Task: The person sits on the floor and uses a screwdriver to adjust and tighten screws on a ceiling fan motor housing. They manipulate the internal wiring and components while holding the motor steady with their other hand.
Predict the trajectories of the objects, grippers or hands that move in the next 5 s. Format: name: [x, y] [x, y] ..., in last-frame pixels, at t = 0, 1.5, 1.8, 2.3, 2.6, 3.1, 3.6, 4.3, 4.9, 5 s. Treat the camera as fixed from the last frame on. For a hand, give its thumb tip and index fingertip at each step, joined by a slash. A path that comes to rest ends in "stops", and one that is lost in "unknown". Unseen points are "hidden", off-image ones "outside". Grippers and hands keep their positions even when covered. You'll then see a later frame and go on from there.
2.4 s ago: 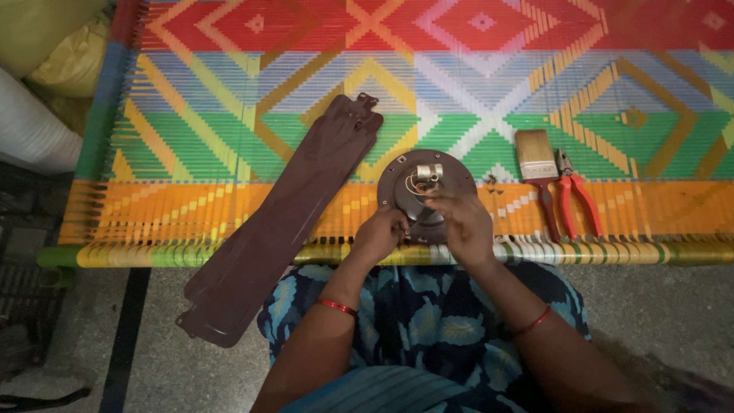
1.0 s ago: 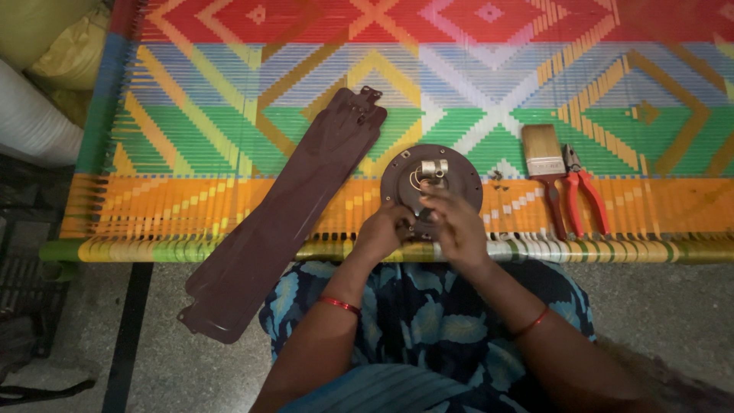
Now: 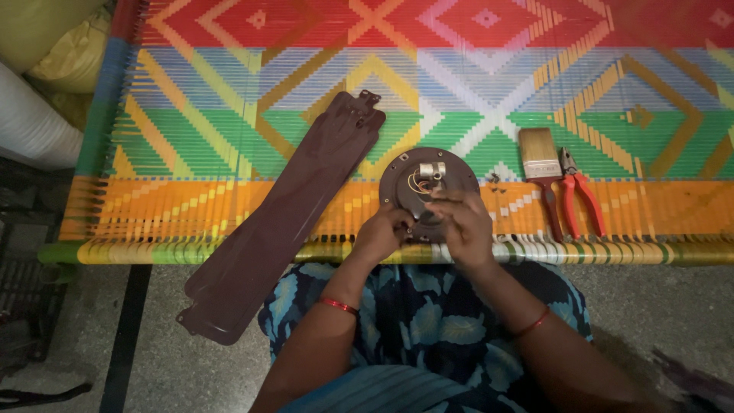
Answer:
black-handled screwdriver: [425, 217] [424, 219] [422, 222] [423, 223] [423, 222] [421, 223] [426, 211] [429, 221] [535, 178] [532, 178]
left hand: [407, 234]/[411, 224] [409, 236]/[409, 227] [409, 234]/[411, 225] [412, 234]/[409, 227] [408, 235]/[409, 224] [409, 235]/[410, 227] [414, 236]/[408, 227] [414, 216]/[413, 216] [394, 204]/[394, 199] [395, 202]/[395, 196]
right hand: [442, 209]/[429, 202] [438, 219]/[427, 211] [431, 219]/[430, 212] [421, 226]/[426, 213] [430, 222]/[422, 210] [422, 229]/[423, 219] [447, 215]/[439, 204] [416, 223]/[426, 214] [518, 179]/[525, 176] [513, 182]/[522, 177]

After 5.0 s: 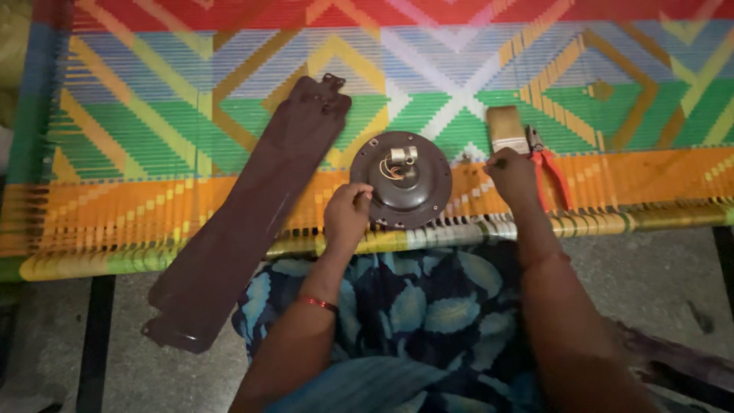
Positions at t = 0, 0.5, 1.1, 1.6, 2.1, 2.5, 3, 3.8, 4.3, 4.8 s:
black-handled screwdriver: [501, 163] [496, 166] [457, 171] [462, 176] [448, 177] [442, 175] [448, 175] [467, 175] [440, 198] [431, 208]
left hand: [368, 194]/[368, 188] [363, 205]/[348, 195] [364, 206]/[347, 184] [362, 203]/[356, 191] [378, 199]/[379, 181] [394, 211]/[393, 176] [394, 214]/[394, 177] stops
right hand: [484, 168]/[492, 162] [490, 169]/[490, 167] [447, 177]/[451, 157] [447, 180]/[455, 175] [437, 181]/[435, 154] [433, 177]/[426, 146] [439, 179]/[434, 151] [468, 165]/[476, 150] [443, 209]/[438, 196] [426, 214]/[434, 207]

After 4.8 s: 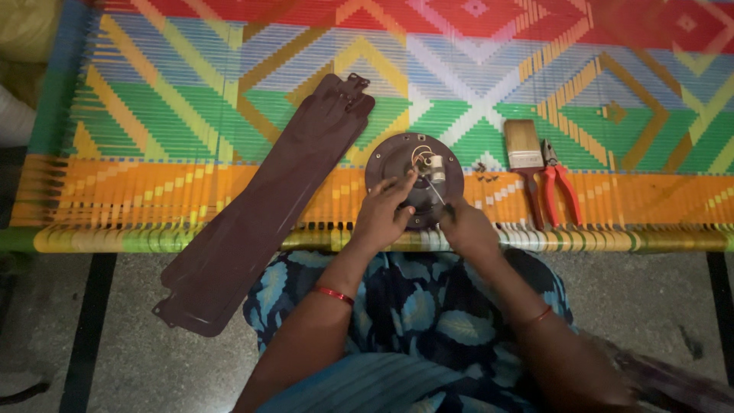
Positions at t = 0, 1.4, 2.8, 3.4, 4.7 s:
right hand: [440, 210]/[447, 204] [439, 213]/[434, 209] [438, 216]/[433, 209] [438, 213]/[439, 204] [452, 203]/[445, 196]

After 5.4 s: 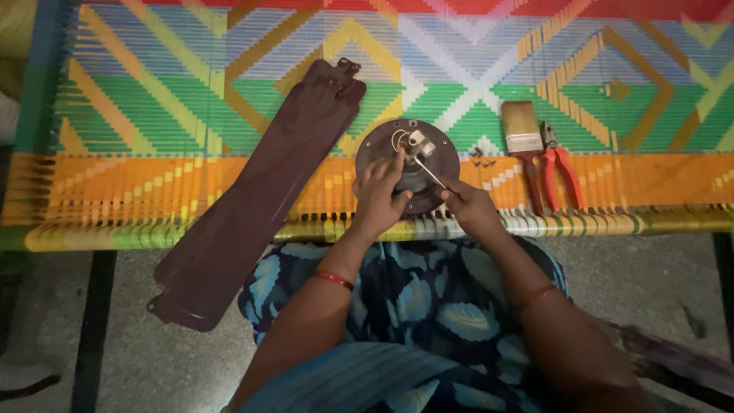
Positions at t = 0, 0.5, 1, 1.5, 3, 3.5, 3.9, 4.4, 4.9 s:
black-handled screwdriver: [445, 188] [441, 187] [439, 183] [437, 182] [412, 199] [426, 188] stops
left hand: [411, 195]/[401, 150] [409, 195]/[400, 150] [409, 194]/[400, 149] [407, 192]/[400, 149] [401, 151]/[407, 137] [402, 154]/[405, 139] [405, 142]/[400, 139] stops
right hand: [443, 194]/[441, 180] [440, 193]/[438, 180] [444, 196]/[440, 180] [442, 204]/[438, 178] [412, 202]/[406, 197] [428, 193]/[424, 199] [426, 191]/[425, 187] [424, 194]/[423, 181] [424, 192]/[412, 193]

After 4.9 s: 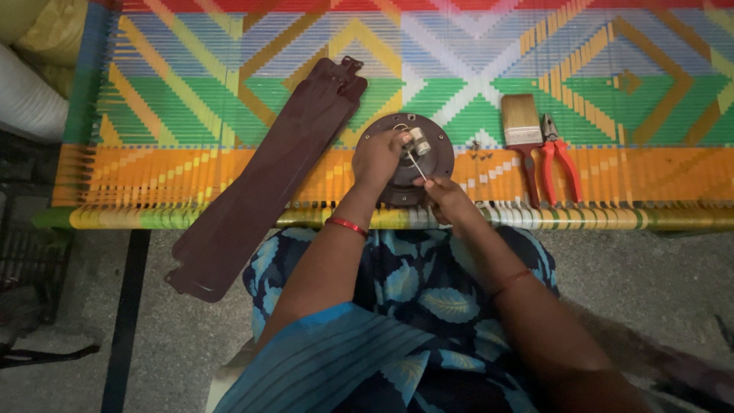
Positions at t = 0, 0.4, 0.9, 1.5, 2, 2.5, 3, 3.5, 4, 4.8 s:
black-handled screwdriver: [427, 181] [425, 185] [424, 181] [429, 176] [432, 179] [431, 186] [440, 170] [437, 177] [438, 178] [426, 172]
left hand: [405, 136]/[403, 136] [406, 134]/[403, 134] [404, 134]/[404, 133] [403, 136]/[402, 135] [404, 135]/[401, 137] [392, 163]/[386, 136] [397, 152]/[403, 132] [395, 154]/[404, 135] [397, 155]/[405, 136] [426, 172]/[423, 173]
right hand: [428, 183]/[418, 185] [428, 179]/[413, 185] [421, 181]/[415, 185] [433, 188]/[431, 174] [429, 185]/[434, 181] [429, 197]/[424, 184] [433, 181]/[434, 170] [435, 180]/[435, 178] [431, 185]/[438, 180] [422, 189]/[429, 178]

